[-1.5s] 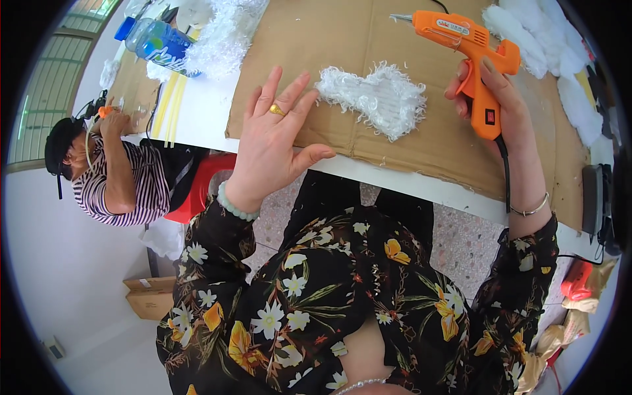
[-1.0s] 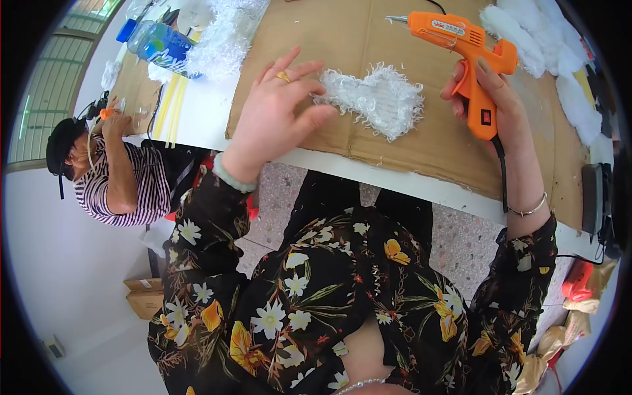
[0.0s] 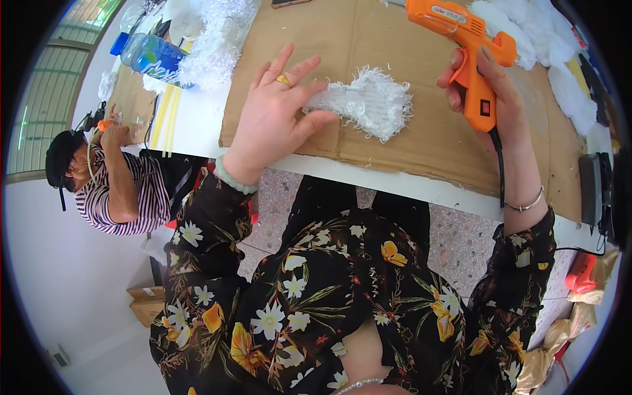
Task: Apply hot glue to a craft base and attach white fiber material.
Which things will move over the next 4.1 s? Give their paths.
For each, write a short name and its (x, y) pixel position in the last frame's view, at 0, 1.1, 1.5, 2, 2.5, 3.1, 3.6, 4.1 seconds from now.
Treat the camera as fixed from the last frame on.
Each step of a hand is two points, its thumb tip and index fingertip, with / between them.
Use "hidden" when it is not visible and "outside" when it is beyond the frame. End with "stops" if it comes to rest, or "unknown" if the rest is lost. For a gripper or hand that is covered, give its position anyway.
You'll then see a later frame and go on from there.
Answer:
orange hot glue gun: (470, 40) (471, 42) (471, 43) (474, 42) (482, 42) (484, 44) (450, 87) (431, 86)
left hand: (332, 116)/(321, 83) (337, 117)/(335, 92) (337, 120)/(343, 97) (331, 115)/(352, 94) (350, 99)/(356, 68) (360, 99)/(358, 76) (352, 78)/(351, 74) (350, 69)/(352, 71)
right hand: (483, 48)/(453, 61) (485, 51)/(453, 61) (484, 53)/(453, 64) (485, 54)/(454, 65) (489, 54)/(459, 63) (494, 59)/(467, 68) (453, 126)/(446, 103) (431, 119)/(438, 103)

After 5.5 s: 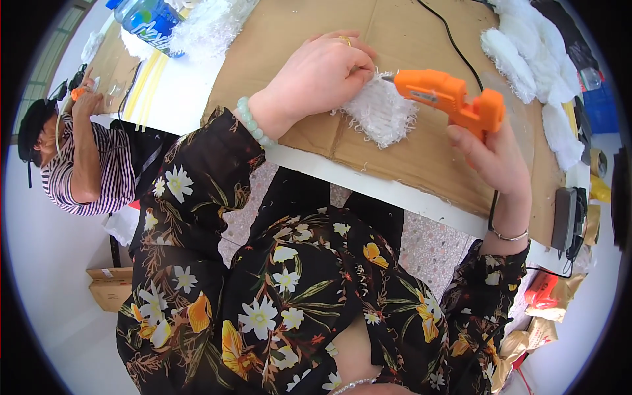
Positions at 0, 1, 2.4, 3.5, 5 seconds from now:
orange hot glue gun: (454, 101) (511, 88) (494, 83) (544, 91) (524, 77)
shaggy white fabric piece: (376, 109) (376, 109) (376, 109) (376, 109) (310, 47)
left hand: (366, 71)/(365, 72) (356, 98)/(366, 93) (369, 111)/(375, 79) (335, 0)/(337, 4) (294, 36)/(331, 5)
right hand: (452, 132)/(456, 120) (511, 88)/(486, 90) (502, 68)/(480, 68) (555, 89)/(542, 71) (530, 79)/(513, 72)

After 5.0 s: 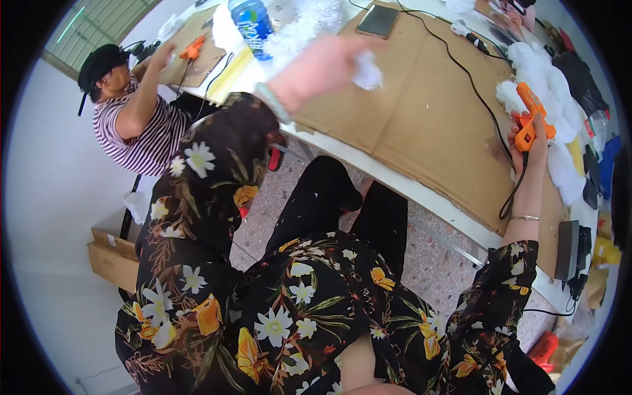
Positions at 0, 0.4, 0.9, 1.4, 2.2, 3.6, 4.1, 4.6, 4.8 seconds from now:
orange hot glue gun: (533, 114) (536, 121) (536, 122) (535, 121) (535, 122) (536, 110) (534, 107) (513, 119) (515, 123)
shaggy white fabric piece: (363, 69) (308, 48) (302, 39) (297, 28) (288, 28) (288, 28) hidden hidden hidden
left hand: (350, 63)/(381, 43) (270, 46)/(272, 23) (269, 42)/(268, 21) (261, 34)/(263, 14) (271, 54)/(291, 38) (418, 216)/(445, 208) (413, 320)/(433, 311) (423, 150)/(451, 148) (431, 85)/(443, 80)
right hand: (538, 113)/(524, 111) (542, 124)/(528, 121) (541, 125)/(527, 123) (540, 124)/(526, 122) (541, 126)/(527, 126) (535, 111)/(520, 109) (536, 108)/(519, 106) (514, 118)/(499, 119) (512, 129)/(500, 126)

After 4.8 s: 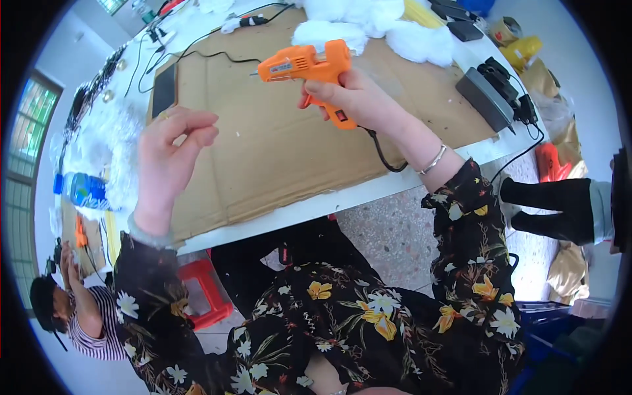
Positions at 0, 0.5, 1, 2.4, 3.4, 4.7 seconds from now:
orange hot glue gun: (316, 71) (468, 28) (450, 35) (440, 34) (419, 32) (407, 18)
white ribbed fabric piece: (331, 33) (331, 33) (339, 36) (316, 12) (383, 32) (239, 96)
left hand: (214, 130)/(218, 117) (291, 41)/(291, 32) (320, 31)/(314, 32) outside/(288, 3) (351, 31)/(353, 25) (230, 72)/(241, 60)
right hand: (313, 82)/(309, 86) (470, 35)/(446, 23) (455, 38)/(430, 33) (438, 36)/(418, 33) (383, 51)/(386, 33) (381, 30)/(372, 17)

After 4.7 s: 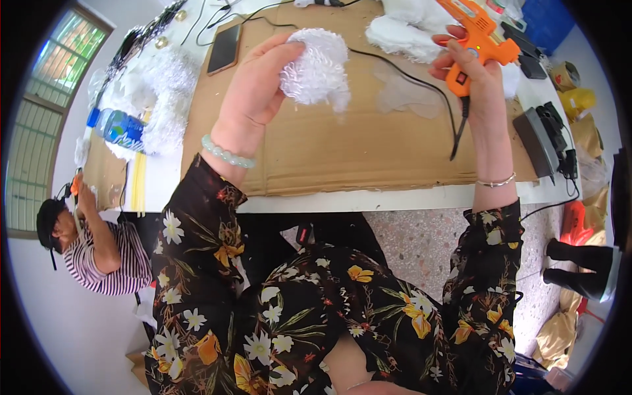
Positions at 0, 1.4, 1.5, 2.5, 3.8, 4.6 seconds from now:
orange hot glue gun: (479, 38) (455, 48) (450, 48) (445, 48) (468, 63) (413, 72)
white ribbed fabric piece: (316, 69) (296, 149) (294, 151) (252, 126) hidden (260, 138)
left hand: (297, 44)/(310, 36) (269, 140)/(259, 132) (269, 142)/(260, 133) (296, 158)/(296, 137) (321, 148)/(324, 115) (338, 128)/(338, 109)
right hand: (453, 42)/(445, 27) (446, 51)/(438, 41) (441, 52)/(434, 43) (433, 57)/(424, 48) (447, 67)/(441, 57) (401, 99)/(400, 80)

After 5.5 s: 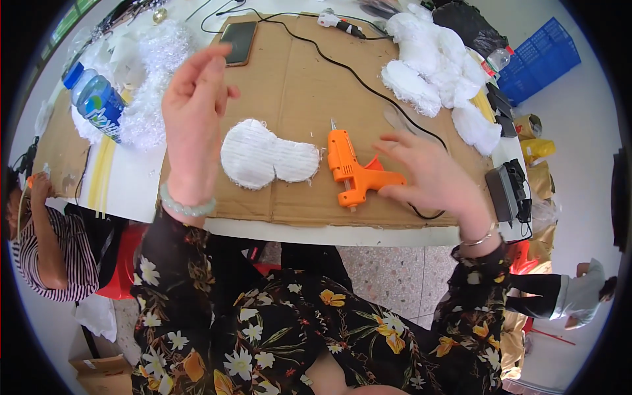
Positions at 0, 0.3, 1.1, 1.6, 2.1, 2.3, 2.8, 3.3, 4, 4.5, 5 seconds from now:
stack of clear plastic cutouts: hidden hidden hidden (393, 40) (403, 39) (407, 38) (424, 14) (410, 39) (368, 116) (323, 79) (350, 53)
left hand: (225, 59)/(232, 48) (219, 74)/(220, 65) (244, 98)/(250, 77) (243, 105)/(248, 85) (247, 109)/(252, 88) unknown
right hand: (392, 181)/(384, 141) (414, 47)/(409, 25) (425, 32)/(422, 31) (404, 47)/(410, 40) (415, 41)/(413, 37) (419, 37)/(419, 35) (429, 13)/(429, 9) (423, 45)/(402, 25) (399, 137)/(381, 109) (367, 101)/(342, 72) (381, 60)/(360, 46)

